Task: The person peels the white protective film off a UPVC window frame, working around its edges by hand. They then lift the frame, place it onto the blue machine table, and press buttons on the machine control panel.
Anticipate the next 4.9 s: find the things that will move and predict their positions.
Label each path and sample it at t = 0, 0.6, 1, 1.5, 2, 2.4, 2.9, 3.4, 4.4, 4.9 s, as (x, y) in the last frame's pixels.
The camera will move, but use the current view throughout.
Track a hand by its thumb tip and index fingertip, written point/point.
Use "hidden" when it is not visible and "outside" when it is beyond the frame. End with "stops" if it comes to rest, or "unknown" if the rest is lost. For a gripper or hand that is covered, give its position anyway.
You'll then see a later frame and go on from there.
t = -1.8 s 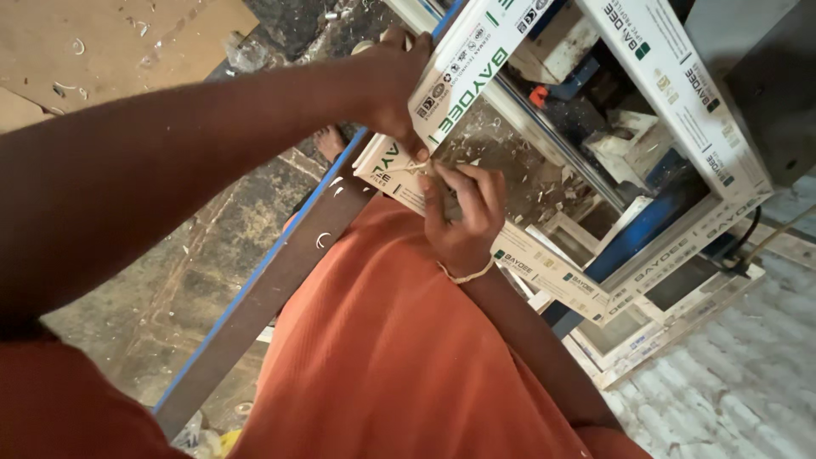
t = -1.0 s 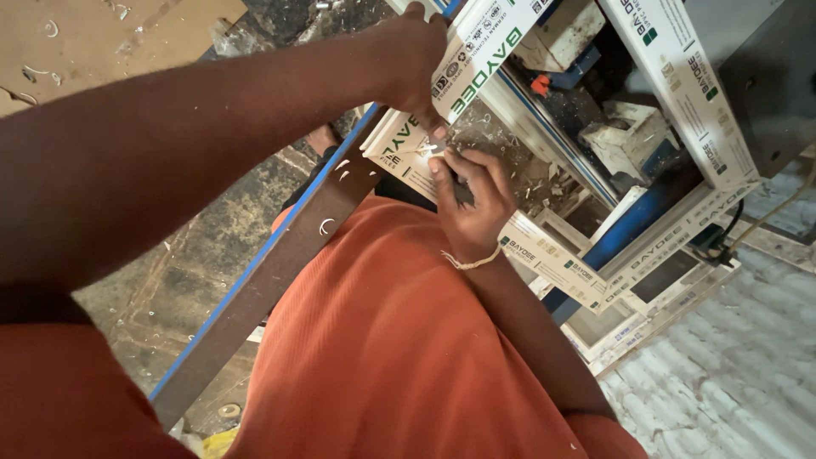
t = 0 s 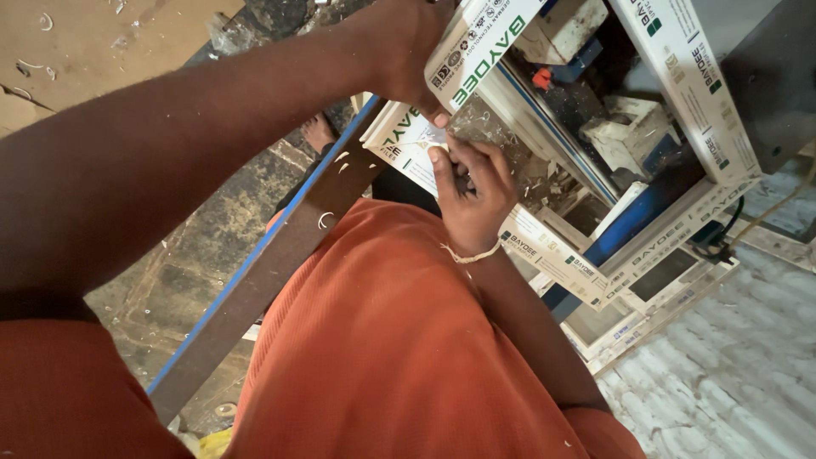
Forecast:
small scraper blade with taped handle: (454, 162) (447, 164) (444, 157) (440, 159) (437, 165) (431, 169) (416, 173) (426, 167) (422, 165) (418, 163)
left hand: (432, 124)/(427, 43) (418, 131)/(446, 27) (420, 128)/(452, 23) (432, 136)/(433, 82) (424, 127)/outside (419, 131)/outside (399, 134)/(434, 17) (417, 129)/(438, 16) (416, 127)/(443, 5) (415, 132)/(446, 2)
right hand: (432, 151)/(450, 133) (429, 152)/(442, 137) (426, 148)/(439, 144) (415, 151)/(432, 149) (423, 168)/(445, 152) (421, 173)/(437, 173) (408, 178)/(422, 170) (419, 174)/(430, 153) (417, 172)/(428, 146) (417, 174)/(420, 147)

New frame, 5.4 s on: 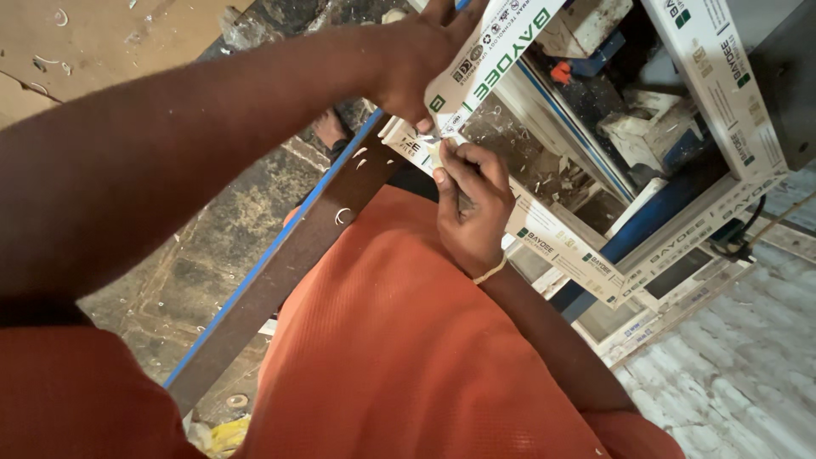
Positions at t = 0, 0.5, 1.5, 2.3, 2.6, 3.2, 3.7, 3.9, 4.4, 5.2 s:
small scraper blade with taped handle: (440, 158) (436, 159) (435, 160) (431, 163) (436, 161) (434, 158) (425, 156) (422, 155) stops
left hand: (417, 130)/(480, 37) (424, 128)/outside (414, 125)/outside (414, 135)/(466, 7) (419, 135)/(469, 15) (422, 132)/(467, 24) (413, 136)/(463, 24) (406, 135)/(457, 23) (405, 130)/(455, 24) (397, 113)/(421, 68)
right hand: (439, 170)/(441, 143) (433, 172)/(436, 147) (429, 167)/(433, 141) (428, 172)/(431, 147) (432, 170)/(440, 141) (432, 168)/(437, 154) (428, 168)/(431, 152) (424, 167)/(428, 153) (419, 166)/(421, 150) (415, 166)/(418, 147)

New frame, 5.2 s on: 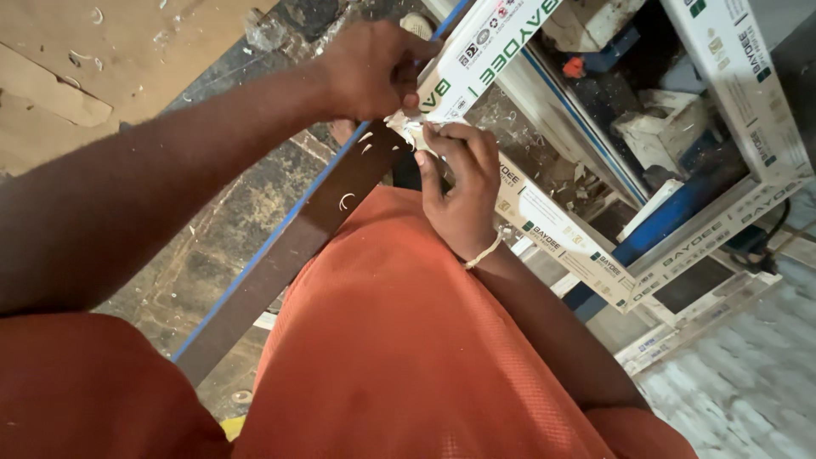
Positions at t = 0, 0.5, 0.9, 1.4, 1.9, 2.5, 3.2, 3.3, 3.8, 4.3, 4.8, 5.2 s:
small scraper blade with taped handle: (423, 142) (419, 142) (417, 143) (420, 149) (414, 139) (406, 139) (429, 138) (452, 127) (665, 289) (639, 275) stops
left hand: (406, 103)/(431, 58) (403, 102)/(418, 75) (396, 104)/(421, 75) (400, 105)/(426, 44) (413, 108)/(390, 97) (400, 113)/(392, 121) (386, 92)/(380, 86) (387, 91)/(381, 78) (304, 52)/(318, 44) (608, 264)/(618, 254) (625, 262)/(626, 260) (621, 267)/(623, 262)
right hand: (421, 153)/(424, 133) (415, 155)/(419, 137) (415, 156)/(418, 139) (409, 156)/(419, 133) (402, 152)/(420, 127) (396, 149)/(412, 143) (424, 134)/(431, 123) (454, 126)/(461, 121) (655, 290)/(652, 287) (651, 280)/(656, 278) (649, 268)/(656, 267) (644, 272)/(650, 273)

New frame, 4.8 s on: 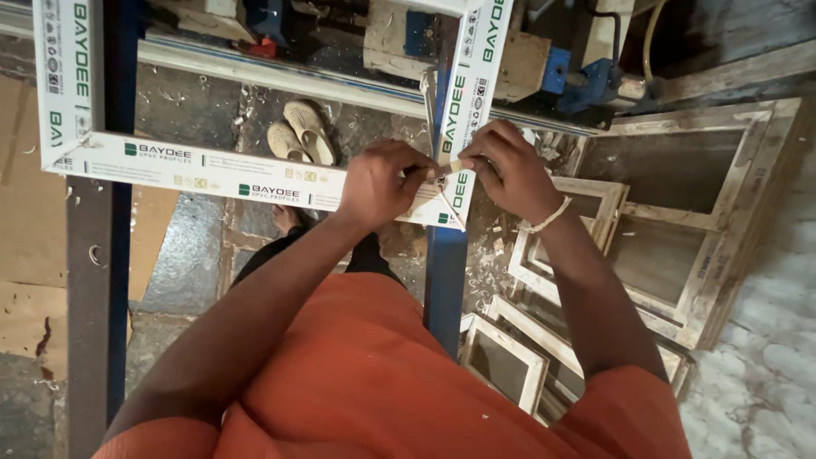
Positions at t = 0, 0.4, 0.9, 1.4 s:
left hand: (428, 170)/(427, 167) (429, 177)/(428, 172) (420, 178)/(425, 174) (414, 183)/(423, 178)
right hand: (466, 161)/(467, 155) (470, 170)/(463, 166) (468, 176)/(458, 171) (464, 183)/(457, 175)

